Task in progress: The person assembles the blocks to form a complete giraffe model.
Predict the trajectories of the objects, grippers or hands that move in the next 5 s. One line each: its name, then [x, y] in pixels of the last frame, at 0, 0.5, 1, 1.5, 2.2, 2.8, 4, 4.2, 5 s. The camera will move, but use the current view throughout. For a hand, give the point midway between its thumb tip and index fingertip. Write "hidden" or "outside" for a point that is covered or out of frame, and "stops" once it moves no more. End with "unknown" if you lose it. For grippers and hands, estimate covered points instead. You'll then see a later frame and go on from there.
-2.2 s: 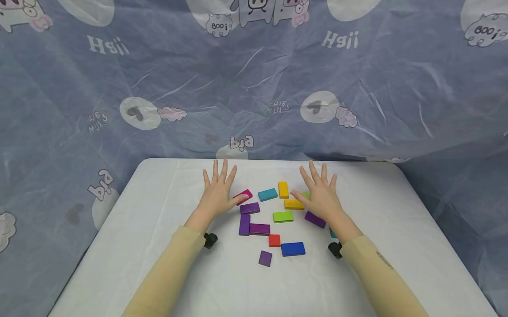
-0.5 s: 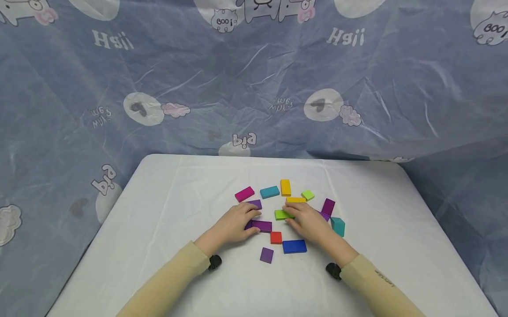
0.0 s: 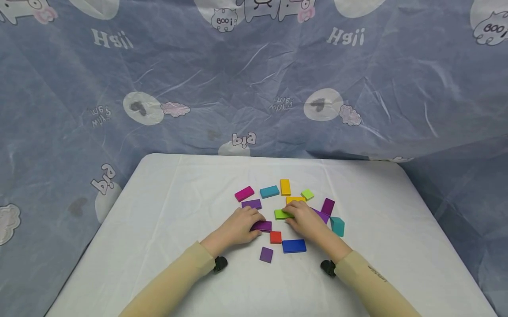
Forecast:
lime green rectangular block: [283, 214] [284, 216] [286, 225] stops
violet rectangular block: [252, 203] [252, 203] [252, 203] [252, 203] [252, 203] [253, 203] [265, 220] stops
left hand: [269, 227] [271, 229] [272, 229] [272, 231] [271, 219] [260, 203] [275, 220] [276, 223] [273, 228]
right hand: [289, 216] [290, 218] [291, 226] stops

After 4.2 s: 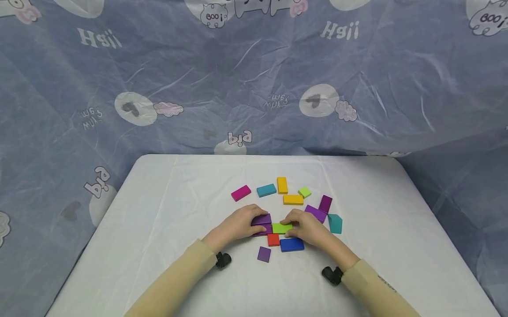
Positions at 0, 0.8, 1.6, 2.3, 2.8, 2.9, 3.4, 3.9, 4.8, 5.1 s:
yellow rectangular block: [293, 200] [293, 200] [292, 200] [288, 203] [282, 217] [283, 217] [282, 218] stops
left hand: [272, 222] [270, 227] [270, 227] [270, 227] [270, 227] [270, 227] [270, 227] [269, 226] [270, 224] [256, 216]
right hand: [288, 229] [287, 229] [294, 203] [291, 203] [286, 215] [286, 217] [285, 223] [284, 224] unknown

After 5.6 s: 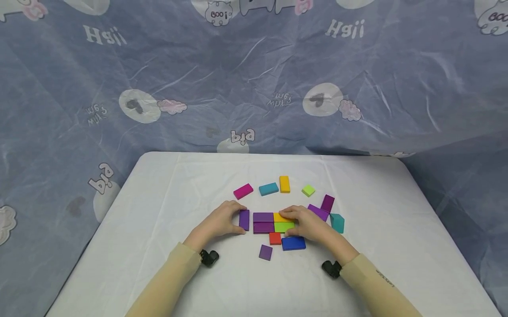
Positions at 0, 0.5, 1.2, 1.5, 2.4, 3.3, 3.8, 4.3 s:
violet rectangular block: [244, 220] [241, 236] [254, 249] [256, 247] [257, 245] stops
purple square block: [265, 252] [265, 252] [265, 252] [268, 252] [269, 252] [270, 254] [260, 262] [253, 265]
left hand: [251, 221] [248, 238] [261, 253] [263, 251] [264, 249] [279, 256] [269, 264] [261, 269]

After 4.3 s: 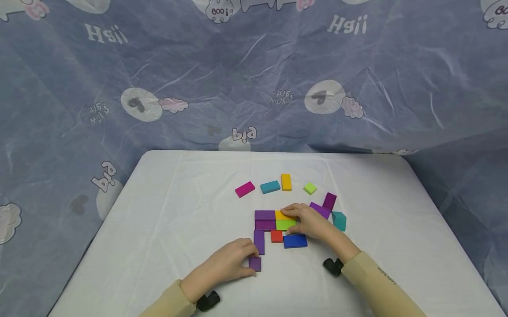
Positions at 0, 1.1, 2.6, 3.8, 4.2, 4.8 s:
left hand: [263, 267] [262, 226] [266, 220] unknown

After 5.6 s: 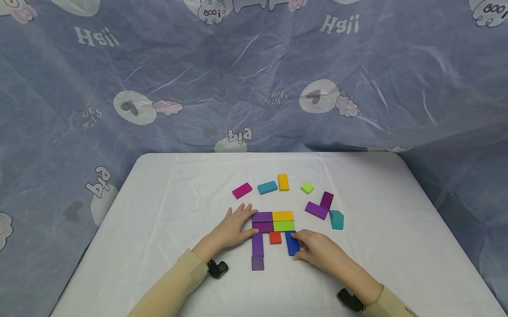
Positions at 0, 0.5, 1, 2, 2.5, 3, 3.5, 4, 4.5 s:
red square block: [275, 238] [275, 238] [275, 238] [295, 262] stops
right hand: [298, 248] [291, 243] [278, 241] [298, 265] [301, 270] [301, 268] [303, 246] [296, 220] [293, 222]

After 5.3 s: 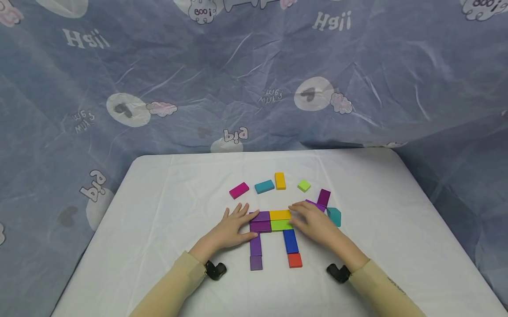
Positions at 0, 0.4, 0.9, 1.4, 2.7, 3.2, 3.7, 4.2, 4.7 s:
bright purple rectangular block: [317, 205] [311, 208] [308, 209] [305, 214] [296, 212] stops
right hand: [295, 215] [313, 208] [311, 210] [307, 206] [298, 213] stops

